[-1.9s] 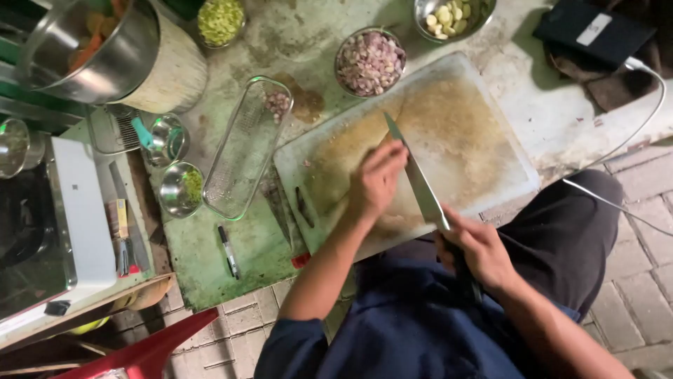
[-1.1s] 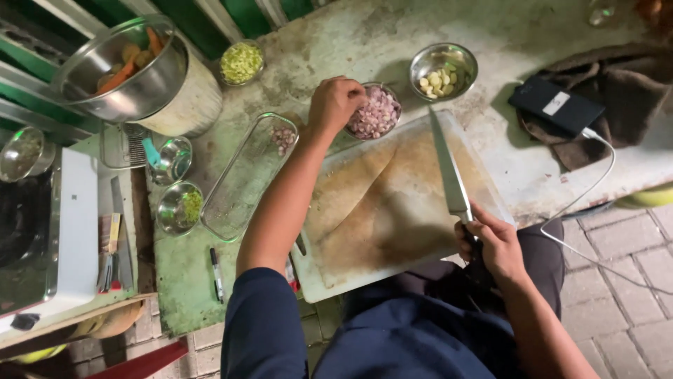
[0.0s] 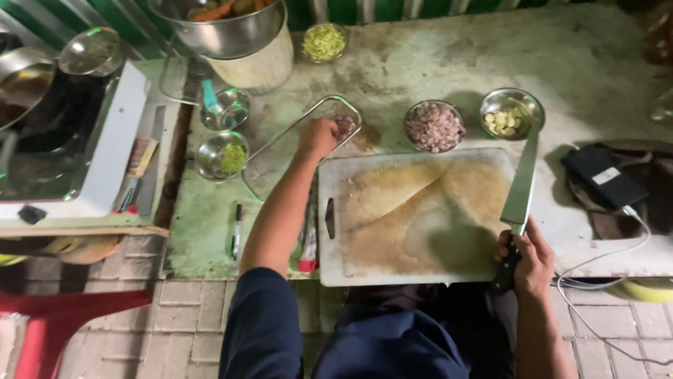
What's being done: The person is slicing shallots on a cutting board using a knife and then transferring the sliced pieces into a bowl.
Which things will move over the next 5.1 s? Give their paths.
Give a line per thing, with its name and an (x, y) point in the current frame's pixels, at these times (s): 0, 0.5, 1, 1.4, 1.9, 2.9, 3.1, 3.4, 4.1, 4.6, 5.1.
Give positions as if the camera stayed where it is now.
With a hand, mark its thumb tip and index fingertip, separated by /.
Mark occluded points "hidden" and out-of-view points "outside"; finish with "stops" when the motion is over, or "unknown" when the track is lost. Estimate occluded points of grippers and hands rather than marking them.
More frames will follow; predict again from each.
chef's knife with black handle: (516, 207) (512, 203) (513, 204) (524, 210) (510, 211) (481, 297) (481, 304) (456, 266) (475, 299) (485, 323) (462, 284)
left hand: (331, 136)/(340, 135) (330, 135)/(334, 136) (395, 200)/(394, 206) (431, 235)/(435, 232) (437, 238)/(444, 237) (453, 227)/(450, 229) (452, 227)/(449, 228) (441, 226)/(443, 232) stops
right hand: (518, 235)/(515, 210) (511, 232)/(512, 206) (514, 233)/(514, 207) (520, 239)/(529, 212) (512, 241)/(513, 212) (511, 348)/(500, 309) (510, 358)/(500, 314) (482, 315)/(470, 274) (503, 347)/(493, 308) (518, 375)/(505, 331) (490, 334)/(476, 291)

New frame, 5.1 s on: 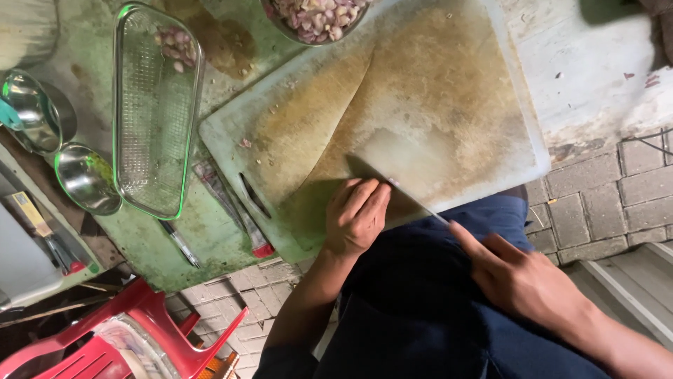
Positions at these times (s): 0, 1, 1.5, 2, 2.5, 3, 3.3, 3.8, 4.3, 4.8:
chef's knife with black handle: (437, 217) (412, 200) (476, 244) (447, 225) (436, 216) (467, 238) (441, 220) (472, 240) (435, 220) (486, 217)
small peeled shallot: (390, 184) (386, 183) (389, 184) (388, 186) (388, 186) (387, 186) (388, 187) (388, 188) (402, 180) (414, 173)
right hand: (478, 272)/(455, 227) (450, 255)/(428, 211) (521, 299)/(500, 258) (490, 277)/(467, 236) (475, 274)/(454, 228) (510, 288)/(485, 246) (484, 274)/(460, 228) (514, 288)/(492, 251) (473, 277)/(455, 231) (527, 264)/(502, 235)

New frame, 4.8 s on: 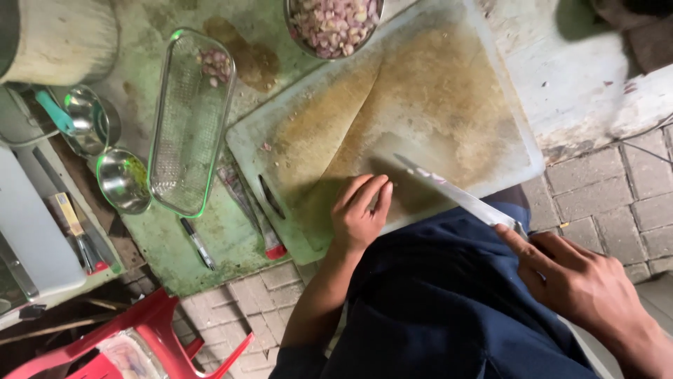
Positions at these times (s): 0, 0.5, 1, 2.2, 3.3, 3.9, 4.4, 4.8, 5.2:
chef's knife with black handle: (488, 214) (525, 226) (497, 223) (428, 121) (477, 100) (480, 105) (468, 203) (472, 233) (475, 238)
small peeled shallot: (419, 174) (407, 177) (404, 173) hidden hidden hidden hidden hidden hidden
left hand: (388, 182)/(386, 177) (427, 215)/(422, 174) (397, 178)/(400, 170) (325, 1)/outside (215, 77)/(203, 55) (187, 83)/(184, 73) (396, 179)/(405, 177) (409, 176)/(409, 173) (409, 171)/(410, 170)
right hand: (530, 260)/(503, 228) (570, 260)/(532, 241) (529, 249)/(508, 224) (451, 148)/(438, 116) (498, 143)/(486, 98) (499, 146)/(490, 102) (505, 250)/(487, 212) (504, 279)/(489, 240) (506, 285)/(493, 249)

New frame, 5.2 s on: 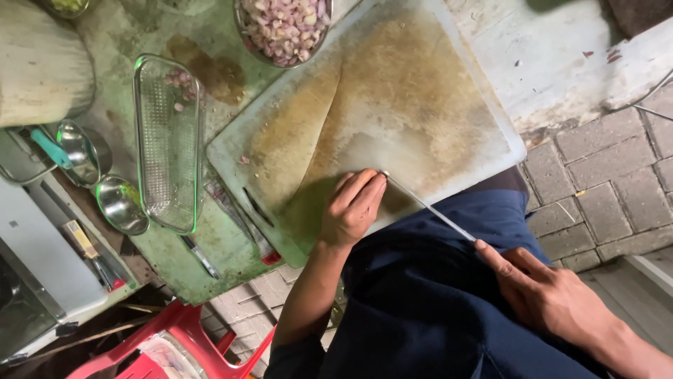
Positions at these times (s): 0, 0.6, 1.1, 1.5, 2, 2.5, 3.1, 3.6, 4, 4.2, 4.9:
chef's knife with black handle: (465, 234) (433, 208) (464, 228) (407, 190) (468, 232) (413, 190) (465, 226) (442, 214) (439, 212) (481, 237) (426, 202)
right hand: (500, 280)/(482, 244) (475, 262)/(450, 218) (508, 279)/(482, 239) (451, 229)/(419, 196) (514, 286)/(487, 245) (456, 235)/(426, 196) (509, 277)/(481, 237) (487, 266)/(458, 224) (488, 268)/(455, 222) (530, 298)/(501, 253) (474, 251)/(444, 211)

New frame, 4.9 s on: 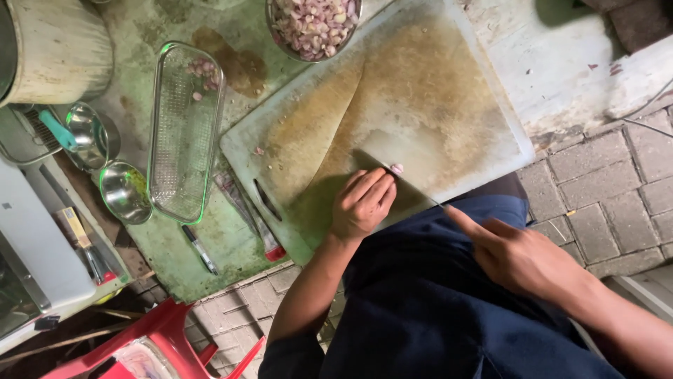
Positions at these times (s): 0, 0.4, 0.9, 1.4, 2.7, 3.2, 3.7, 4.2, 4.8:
chef's knife with black handle: (433, 201) (480, 231) (464, 221) (436, 204) (426, 201) (481, 215) (522, 223) (478, 227) (439, 217)
left hand: (391, 173)/(392, 176) (391, 173)/(392, 175) (389, 173)/(390, 178) (385, 174)/(388, 176) (382, 176)/(383, 178) (383, 173)/(384, 172) (410, 196)/(404, 168) (385, 173)/(394, 155) (401, 186)/(398, 169)
right hand: (479, 250)/(451, 210) (529, 283)/(497, 241) (510, 263)/(479, 232) (484, 248)/(452, 210) (474, 245)/(441, 206) (527, 263)/(499, 230) (565, 249)/(529, 238) (504, 249)/(481, 236) (465, 234)/(442, 219)

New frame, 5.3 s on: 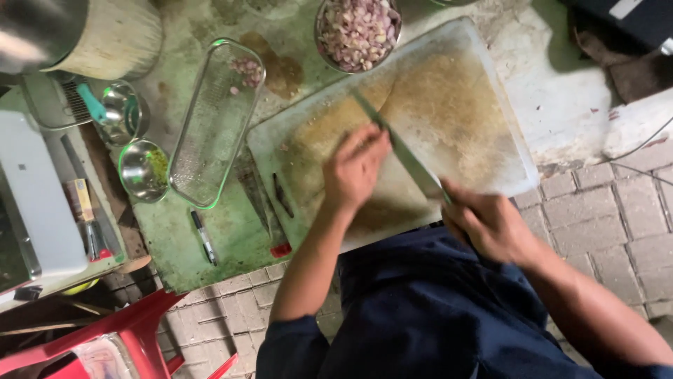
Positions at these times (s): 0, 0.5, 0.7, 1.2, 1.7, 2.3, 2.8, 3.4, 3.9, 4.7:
chef's knife with black handle: (426, 181) (434, 98) (447, 92) (439, 87) (443, 90) (469, 106) (464, 111) (484, 128) (486, 138) (483, 146)
left hand: (387, 143)/(391, 136) (360, 14)/outside (358, 17)/(363, 17) (375, 12)/(384, 13) (356, 16)/(365, 10) (249, 48)/(253, 44) (238, 90)/(246, 86) (409, 185)/(408, 177) (406, 178)/(408, 169) (405, 185)/(411, 179)
right hand: (447, 211)/(431, 184) (455, 116)/(431, 107) (468, 113)/(448, 98) (462, 108)/(448, 86) (469, 111)/(451, 86) (489, 137)/(473, 118) (484, 139)/(473, 115) (495, 161)/(489, 127) (496, 173)/(495, 135) (496, 183)/(493, 143)

